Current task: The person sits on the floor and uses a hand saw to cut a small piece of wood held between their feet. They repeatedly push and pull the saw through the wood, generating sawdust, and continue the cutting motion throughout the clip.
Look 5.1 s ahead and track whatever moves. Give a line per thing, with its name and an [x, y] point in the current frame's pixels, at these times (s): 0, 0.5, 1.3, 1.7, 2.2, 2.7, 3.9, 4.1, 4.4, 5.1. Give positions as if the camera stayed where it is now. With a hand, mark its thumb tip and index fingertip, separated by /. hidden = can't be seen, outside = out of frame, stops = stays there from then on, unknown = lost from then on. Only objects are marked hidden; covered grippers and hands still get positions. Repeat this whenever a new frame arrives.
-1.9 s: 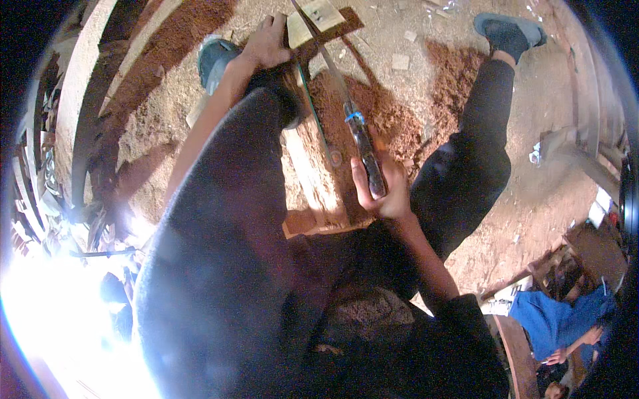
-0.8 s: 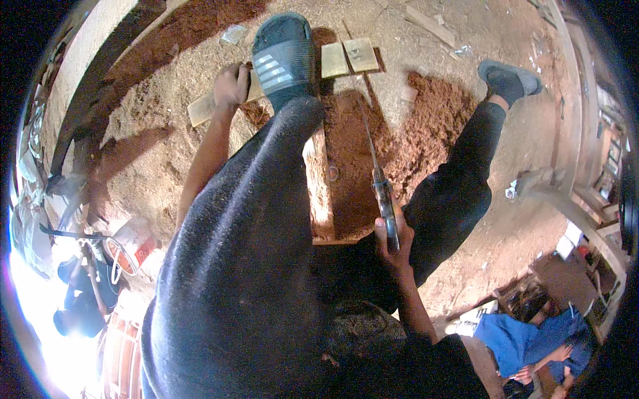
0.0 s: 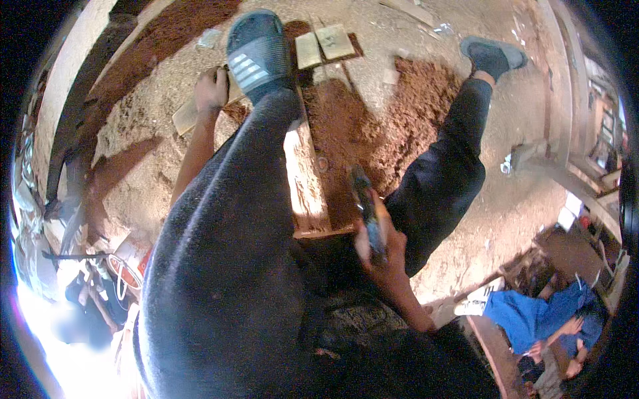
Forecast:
hand saw: [354, 162] [359, 164] [365, 188] [355, 164] [365, 182] [362, 167] [355, 165] [349, 165] [358, 186] [361, 177]
short pale wooden plank: [307, 50] [309, 51] [298, 49] [292, 48] [301, 47] [302, 48] [292, 47] [289, 46] [301, 48] [318, 41]
left hand: [220, 68]/[218, 70] [225, 67]/[223, 73] [224, 72]/[221, 78] [221, 76]/[217, 79] [222, 68]/[219, 74] [224, 68]/[223, 73] [220, 72]/[216, 75] [221, 71]/[216, 73] [242, 34]/[233, 28] [290, 66]/[288, 45]
right hand: [358, 227]/[373, 198] [361, 233]/[379, 199] [371, 266]/[391, 229] [361, 232]/[380, 194] [364, 253]/[382, 215] [364, 237]/[380, 203] [355, 236]/[373, 204] [351, 238]/[365, 199] [353, 250]/[380, 212] [366, 247]/[388, 209]

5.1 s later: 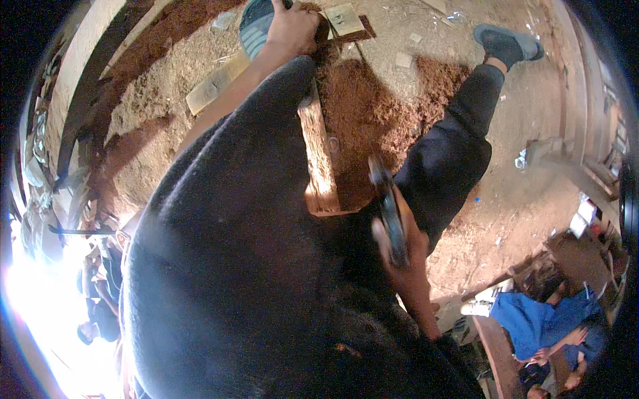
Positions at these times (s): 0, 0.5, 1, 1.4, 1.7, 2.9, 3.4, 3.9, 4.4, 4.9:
hand saw: [372, 152] [379, 126] [381, 162] [371, 155] [387, 154] [351, 132] [360, 99] [364, 137] [377, 132] [389, 130]
short pale wooden plank: [333, 22] [357, 21] [342, 24] [335, 21] [351, 32] [339, 27] [338, 11] [331, 21] [333, 24] [349, 23]
left hand: [305, 44]/[304, 25] [324, 40]/[324, 24] [318, 44]/[309, 29] [311, 44]/[303, 29] [330, 38]/[328, 20] [316, 37]/[318, 16] [314, 36]/[311, 17] [312, 42]/[305, 18] [307, 36]/[309, 23] [315, 41]/[311, 33]
right hand: [374, 225]/[399, 186] [380, 199]/[400, 160] [380, 210]/[399, 180] [375, 209]/[385, 183] [390, 215]/[408, 185] [351, 199]/[371, 162] [355, 169]/[370, 140] [368, 195]/[384, 166] [381, 202]/[400, 172] [391, 197]/[413, 161]

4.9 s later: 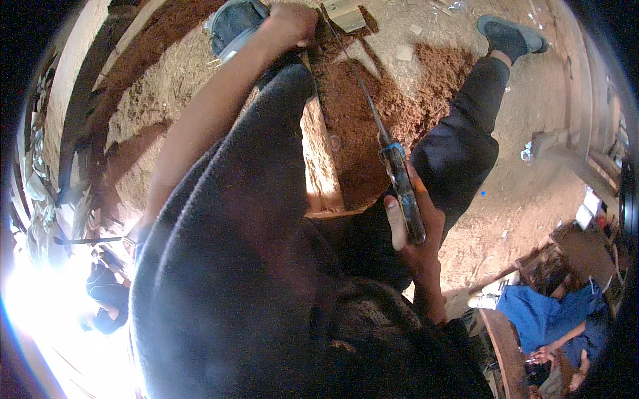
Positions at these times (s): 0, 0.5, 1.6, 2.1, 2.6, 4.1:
hand saw: [382, 130] [376, 132] [377, 143] [384, 174] [377, 128] [371, 132]
short pale wooden plank: [333, 17] [327, 22] [335, 25] [334, 28] [330, 24] [311, 22]
left hand: [299, 39]/[295, 31] [304, 38]/[301, 25] [311, 31]/[310, 26] [315, 36]/[314, 27] [318, 46]/[308, 23] [300, 38]/[293, 21]
right hand: [389, 200]/[410, 161] [385, 212]/[403, 168] [386, 221]/[405, 181] [383, 256]/[406, 219] [383, 206]/[396, 172] [379, 203]/[391, 170]

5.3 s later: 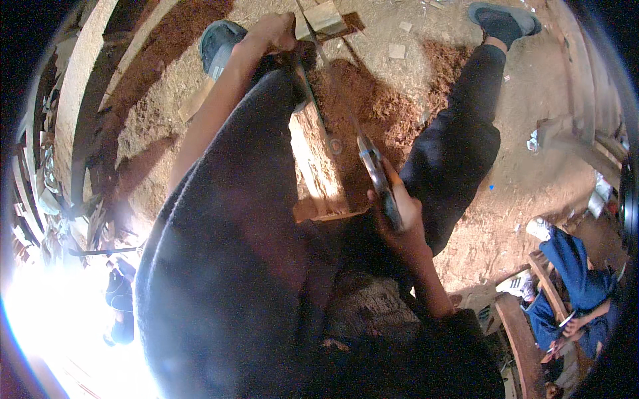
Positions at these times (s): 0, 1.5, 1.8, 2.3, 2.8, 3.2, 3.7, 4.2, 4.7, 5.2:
hand saw: [359, 130] [368, 134] [367, 137] [374, 175] [380, 158] [383, 152] [372, 117] [379, 120] [384, 154] [368, 121]
left hand: [287, 38]/[288, 27] [311, 45]/[299, 20] [308, 39]/[299, 16] [313, 45]/[299, 16] [305, 34]/[297, 14] [311, 50]/[305, 26] [316, 35]/[290, 10] [303, 40]/[289, 18] [298, 40]/[287, 18] [301, 40]/[292, 14]
right hand: [374, 197]/[384, 163] [385, 226]/[399, 183] [383, 216]/[393, 178] [377, 238]/[394, 204] [382, 236]/[410, 185] [389, 230]/[413, 180] [382, 198]/[399, 151] [395, 186]/[402, 156] [397, 223]/[410, 184] [387, 196]/[397, 160]

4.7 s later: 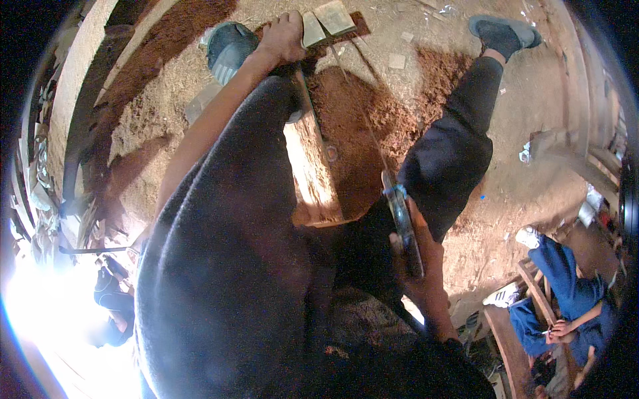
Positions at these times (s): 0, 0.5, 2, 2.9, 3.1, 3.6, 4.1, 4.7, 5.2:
hand saw: [383, 164] [370, 130] [366, 129] [376, 177] [362, 115] [378, 174] [372, 137] [377, 158] [376, 137]
short pale wooden plank: [313, 29] [316, 26] [319, 25] [321, 27] [314, 25] [321, 27] [316, 25] [320, 28] [325, 38]
left hand: [302, 43]/[293, 21] [305, 44]/[298, 17] [310, 45]/[301, 19] [308, 45]/[302, 18] [304, 43]/[299, 15] [308, 44]/[302, 15] [309, 48]/[299, 16] [305, 45]/[302, 18] [315, 62]/[313, 35]
right hand: [394, 232]/[408, 194] [385, 205]/[396, 170] [377, 202]/[387, 168] [383, 243]/[401, 202] [380, 195]/[385, 154] [390, 242]/[404, 201] [388, 219]/[392, 174] [397, 238]/[403, 199] [399, 211]/[405, 173]

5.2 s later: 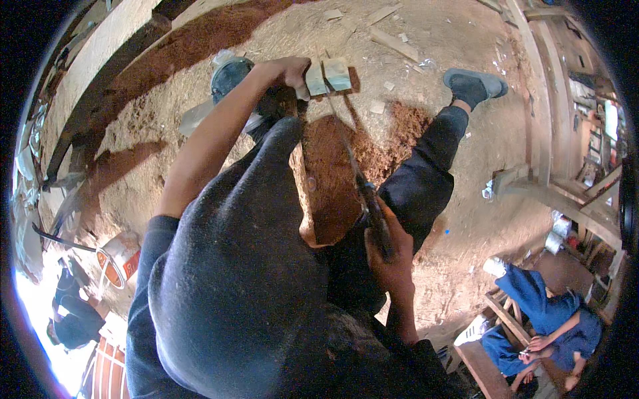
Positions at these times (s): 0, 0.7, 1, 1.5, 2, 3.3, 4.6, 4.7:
hand saw: [354, 166] [365, 156] [357, 146] [358, 147] [358, 166] [348, 180] [356, 162] [355, 165]
short pale wooden plank: [316, 79] [316, 78] [313, 72] [317, 69] [312, 68] [301, 74] [318, 65] [318, 69]
left hand: [304, 100]/[305, 74] [314, 98]/[306, 76] [307, 87]/[302, 69] [311, 82]/[306, 63] [301, 83]/[298, 67] [291, 86]/[292, 66] [315, 84]/[303, 60] [317, 85]/[304, 60]
right hand: [372, 229]/[378, 197] [385, 217]/[393, 190] [370, 209]/[380, 182] [369, 208]/[379, 181] [366, 236]/[374, 204] [355, 248]/[369, 209] [383, 226]/[383, 196] [380, 230]/[380, 201]

